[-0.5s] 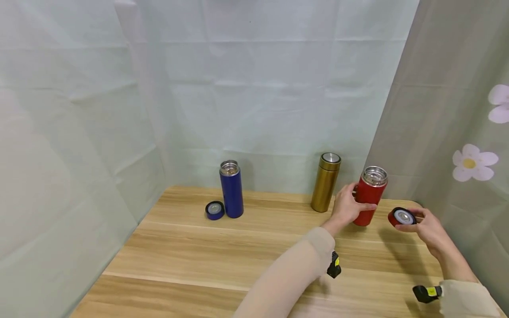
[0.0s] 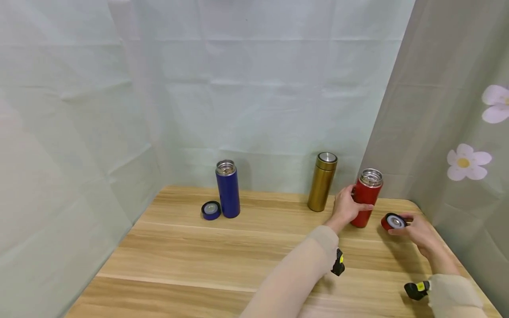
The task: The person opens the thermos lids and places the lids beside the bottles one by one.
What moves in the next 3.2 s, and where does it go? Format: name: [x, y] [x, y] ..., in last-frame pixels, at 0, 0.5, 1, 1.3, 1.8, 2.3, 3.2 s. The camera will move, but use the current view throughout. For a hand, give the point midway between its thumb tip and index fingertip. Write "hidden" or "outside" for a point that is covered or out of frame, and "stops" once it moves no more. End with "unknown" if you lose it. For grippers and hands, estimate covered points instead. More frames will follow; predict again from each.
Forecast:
left hand: [359, 196] [363, 197] [365, 198] [365, 198] [356, 189] [342, 185] [299, 179]
right hand: [386, 225] [383, 229] [381, 230] [382, 225] [394, 202] [399, 187] [342, 184]

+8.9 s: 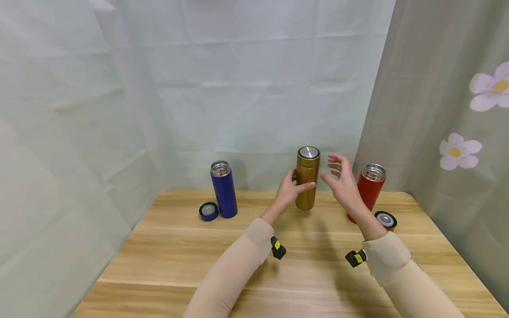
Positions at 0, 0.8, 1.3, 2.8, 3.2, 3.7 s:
gold thermos bottle: [306, 183] [291, 197] [283, 203] [283, 209] stops
gold thermos lid: [309, 155] [294, 165] [287, 172] [286, 177] [286, 179] [285, 174]
left hand: [299, 174] [285, 186] [278, 194] [278, 206] [281, 210] [281, 205]
right hand: [318, 164] [296, 167] [277, 173] [271, 177] [272, 180] [275, 176]

